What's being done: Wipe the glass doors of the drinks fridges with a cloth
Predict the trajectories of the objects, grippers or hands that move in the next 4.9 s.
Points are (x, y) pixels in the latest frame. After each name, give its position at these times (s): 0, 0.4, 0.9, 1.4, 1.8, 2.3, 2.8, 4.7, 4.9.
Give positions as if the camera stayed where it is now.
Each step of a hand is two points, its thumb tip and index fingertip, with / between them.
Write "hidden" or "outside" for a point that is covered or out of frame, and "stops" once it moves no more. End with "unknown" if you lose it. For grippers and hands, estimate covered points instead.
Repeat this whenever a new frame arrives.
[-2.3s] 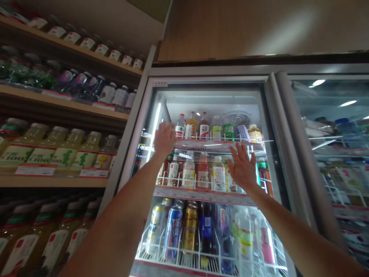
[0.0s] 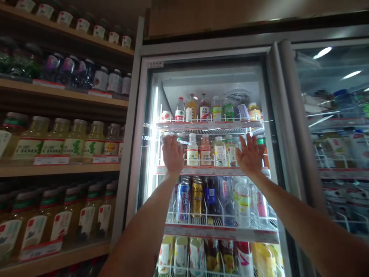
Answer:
small pale wiping cloth: (171, 142) (158, 149) (174, 149) (180, 163) (181, 177) (196, 202) (195, 173) (174, 128) (165, 130)
left hand: (185, 148)/(183, 137) (171, 152)/(168, 142) (186, 159)/(184, 148) (185, 173)/(186, 161) (187, 189)/(189, 177) (191, 213)/(199, 203) (194, 181)/(200, 171) (184, 132)/(183, 124) (174, 133)/(171, 124)
right hand: (237, 148)/(241, 137) (237, 148)/(241, 137) (236, 154)/(240, 141) (237, 154)/(240, 142) (237, 155)/(240, 142) (242, 169)/(243, 155) stops

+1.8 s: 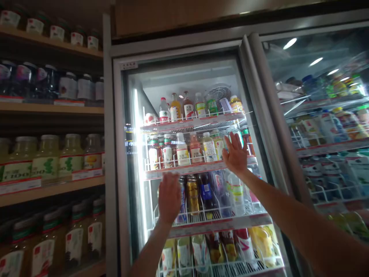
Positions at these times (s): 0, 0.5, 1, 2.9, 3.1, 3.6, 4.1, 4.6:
small pale wiping cloth: (171, 180) (190, 202) (185, 174) (157, 132) (148, 135) (196, 152) (173, 169) (164, 176)
left hand: (179, 191)/(179, 178) (187, 214)/(193, 203) (185, 182)/(189, 171) (168, 134)/(166, 126) (158, 137)/(153, 128) (198, 162)/(201, 152) (175, 176)/(177, 164) (172, 185)/(173, 172)
right hand: (223, 149)/(224, 136) (230, 161)/(229, 148) stops

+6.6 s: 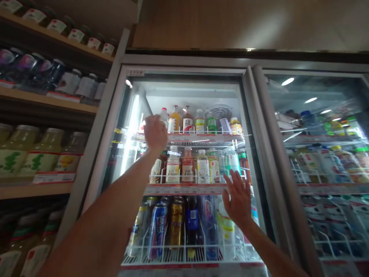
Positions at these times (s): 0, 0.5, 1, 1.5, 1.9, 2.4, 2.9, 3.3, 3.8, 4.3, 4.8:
small pale wiping cloth: (154, 123) (177, 128) (215, 124) (201, 146) (207, 150) (209, 165) (235, 174) (221, 186) (252, 200) (258, 222) (232, 256)
left hand: (164, 127)/(163, 116) (166, 149)/(157, 134) (161, 151)/(152, 136) (164, 159)/(154, 143) (167, 183)/(159, 164) (167, 184)/(160, 165) (167, 201)/(161, 181) unknown
right hand: (226, 191)/(224, 176) (166, 138)/(166, 127) (209, 131)/(208, 125) (203, 155)/(199, 146) (208, 160)/(205, 148) (215, 174)/(211, 160) (230, 190)/(228, 174) (220, 202)/(216, 186) (241, 215)/(244, 199) (250, 244)/(253, 226) outside/(227, 260)

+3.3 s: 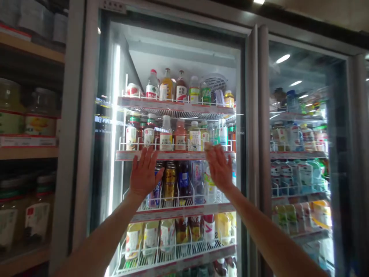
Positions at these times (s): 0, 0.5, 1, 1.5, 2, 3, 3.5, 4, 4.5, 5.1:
small pale wiping cloth: (212, 151) (236, 161) (237, 176) (215, 198) (201, 163) (234, 119) (209, 113) (198, 107) (190, 99) (213, 83)
right hand: (210, 163)/(208, 150) (225, 172)/(230, 159) (228, 191)/(233, 178) (217, 214)/(212, 200) (205, 173)/(199, 162) (226, 129)/(229, 118) (209, 121)/(207, 110) (202, 116)/(195, 106) (194, 107)/(186, 97) (203, 91)/(203, 80)

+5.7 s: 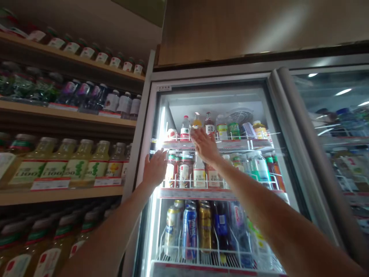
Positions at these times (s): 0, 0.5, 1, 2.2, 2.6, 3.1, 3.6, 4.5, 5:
small pale wiping cloth: (197, 135) (187, 143) (197, 144) (175, 137) (180, 138) (163, 144) (173, 139) (165, 158) (179, 165)
left hand: (165, 160)/(168, 152) (163, 162)/(164, 151) (195, 150)/(195, 139) (185, 140)/(187, 132) (188, 147)/(192, 139) (177, 145)/(180, 135) (184, 144)/(186, 135) (176, 163)/(175, 152) (189, 175)/(189, 162)
right hand: (199, 143)/(193, 133) (194, 151)/(186, 142) (193, 158)/(190, 144) (238, 154)/(239, 140) (238, 154)/(240, 141) (239, 154)/(240, 141) (240, 155)/(240, 143) (242, 155)/(241, 144) (241, 164)/(241, 150)

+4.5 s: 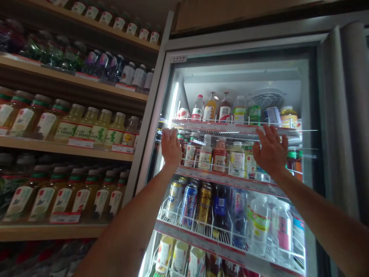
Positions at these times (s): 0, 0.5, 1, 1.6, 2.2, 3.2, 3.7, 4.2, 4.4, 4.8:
small pale wiping cloth: (170, 134) (183, 143) (202, 163) (192, 176) (177, 157) (211, 152) (199, 131) (214, 121) (218, 117) (210, 105)
left hand: (180, 140)/(181, 130) (192, 154)/(194, 141) (202, 175)/(209, 165) (197, 190)/(206, 179) (188, 168)/(189, 154) (207, 160)/(215, 151) (205, 140)/(209, 131) unknown
right hand: (255, 141)/(256, 129) (252, 151)/(255, 135) (251, 167)/(257, 152) (245, 189)/(245, 172) (245, 192)/(247, 175) (249, 166)/(250, 150) stops

